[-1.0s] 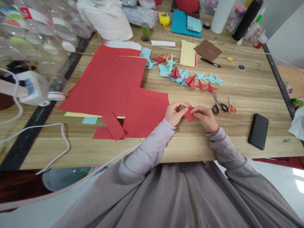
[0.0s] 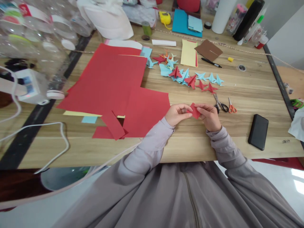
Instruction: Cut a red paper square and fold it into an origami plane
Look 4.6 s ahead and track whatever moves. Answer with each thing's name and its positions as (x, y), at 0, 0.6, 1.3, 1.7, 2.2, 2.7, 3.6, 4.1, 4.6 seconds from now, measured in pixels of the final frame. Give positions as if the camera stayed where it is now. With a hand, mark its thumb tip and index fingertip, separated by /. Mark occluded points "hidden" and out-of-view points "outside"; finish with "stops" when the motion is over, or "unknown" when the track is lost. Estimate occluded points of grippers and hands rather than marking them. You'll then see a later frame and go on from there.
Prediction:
small folded red paper: (194, 111) (192, 110) (194, 109) (192, 110) (191, 109) (192, 110) (190, 118) stops
left hand: (194, 115)/(192, 112) (192, 109)/(188, 109) (194, 113)/(191, 108) (191, 114)/(191, 109) (190, 110)/(188, 104) (191, 111)/(191, 107) (195, 113)/(195, 112) (194, 110)/(194, 110) (190, 105)/(193, 109)
right hand: (197, 108)/(195, 106) (194, 111)/(192, 106) (197, 107)/(194, 106) (195, 110)/(193, 106) (191, 114)/(192, 101) (192, 111)/(192, 110) (191, 116)/(192, 115) (188, 116)/(191, 116) (188, 116)/(190, 116)

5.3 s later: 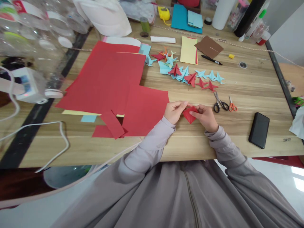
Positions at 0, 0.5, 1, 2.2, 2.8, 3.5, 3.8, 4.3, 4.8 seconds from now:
small folded red paper: (190, 115) (195, 110) (195, 110) (195, 111) (194, 114) (191, 117) (192, 117) (191, 119) (191, 120)
left hand: (189, 102)/(191, 106) (191, 105)/(193, 107) (191, 104)/(193, 106) (194, 110)/(193, 108) (195, 111)/(194, 107) (197, 114)/(196, 113) (198, 116)/(197, 112) (198, 116)/(198, 115) (197, 114)/(196, 116)
right hand: (188, 112)/(192, 112) (194, 108)/(195, 107) (193, 108)/(195, 107) (194, 108)/(195, 107) (191, 111)/(193, 109) (187, 116)/(190, 114) stops

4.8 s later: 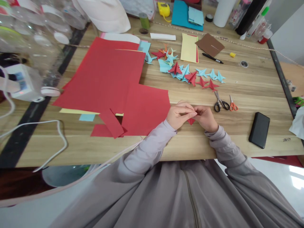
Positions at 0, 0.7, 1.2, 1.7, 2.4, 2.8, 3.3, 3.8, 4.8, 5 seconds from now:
left hand: (197, 113)/(197, 116) (195, 111)/(196, 110) (192, 108)/(194, 107) (193, 111)/(194, 108) (195, 110)/(193, 111) (192, 105)/(190, 112) (193, 108)/(193, 109) (191, 106)/(190, 106) (193, 108)/(194, 109) (194, 109)/(194, 109)

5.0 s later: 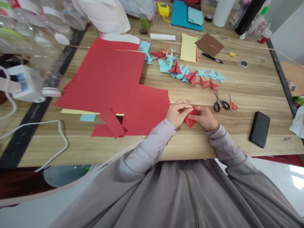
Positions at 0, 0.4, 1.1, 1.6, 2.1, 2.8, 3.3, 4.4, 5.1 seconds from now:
small folded red paper: (191, 117) (190, 118) (190, 118) (192, 107) (189, 106) (191, 112) (193, 113) (193, 114) (190, 113)
left hand: (193, 108)/(194, 109) (194, 108)/(194, 109) (189, 101)/(193, 105) (189, 106)/(188, 102) (188, 103)/(186, 101) (192, 109)/(192, 105) (190, 110)/(194, 105) (188, 106)/(184, 105) (193, 105)/(189, 111)
right hand: (186, 117)/(191, 116) (186, 117)/(190, 117) (186, 116)/(191, 116) (202, 99)/(195, 106) (195, 106)/(192, 106) (191, 110)/(194, 112) (191, 112)/(193, 110) (193, 114)/(194, 112) (189, 114)/(190, 113)

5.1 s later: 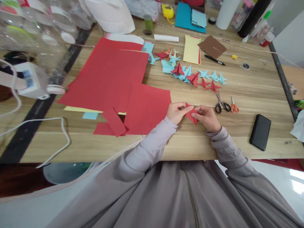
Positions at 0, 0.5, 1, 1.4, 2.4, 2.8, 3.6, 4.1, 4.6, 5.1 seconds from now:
left hand: (195, 106)/(190, 112) (192, 103)/(191, 109) (187, 97)/(190, 107) (196, 111)/(192, 112) (191, 103)/(192, 110) (188, 98)/(189, 109) (195, 108)/(191, 108) (194, 107)/(190, 108) (195, 108)/(193, 108) (192, 106)/(189, 106)
right hand: (191, 115)/(192, 114) (190, 117)/(192, 115) (190, 116)/(192, 115) (190, 116)/(192, 115) (192, 113)/(195, 115) (194, 110)/(196, 113) (187, 122)/(192, 116) (188, 122)/(191, 113) (188, 122)/(191, 114) (190, 117)/(191, 108)

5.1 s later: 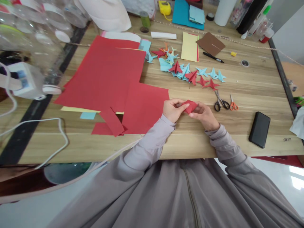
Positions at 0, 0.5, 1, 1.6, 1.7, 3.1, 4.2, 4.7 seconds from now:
left hand: (191, 104)/(187, 104) (194, 109)/(190, 107) (195, 112)/(191, 109) (192, 107)/(193, 108) (192, 106)/(192, 107) (197, 114)/(191, 111) (194, 108)/(189, 107) (193, 107)/(189, 107)
right hand: (189, 116)/(190, 107) (192, 111)/(194, 105) (191, 113)/(195, 112) (197, 107)/(196, 111) (198, 105)/(196, 110) (194, 106)/(193, 113) (189, 112)/(190, 114) (193, 107)/(191, 114)

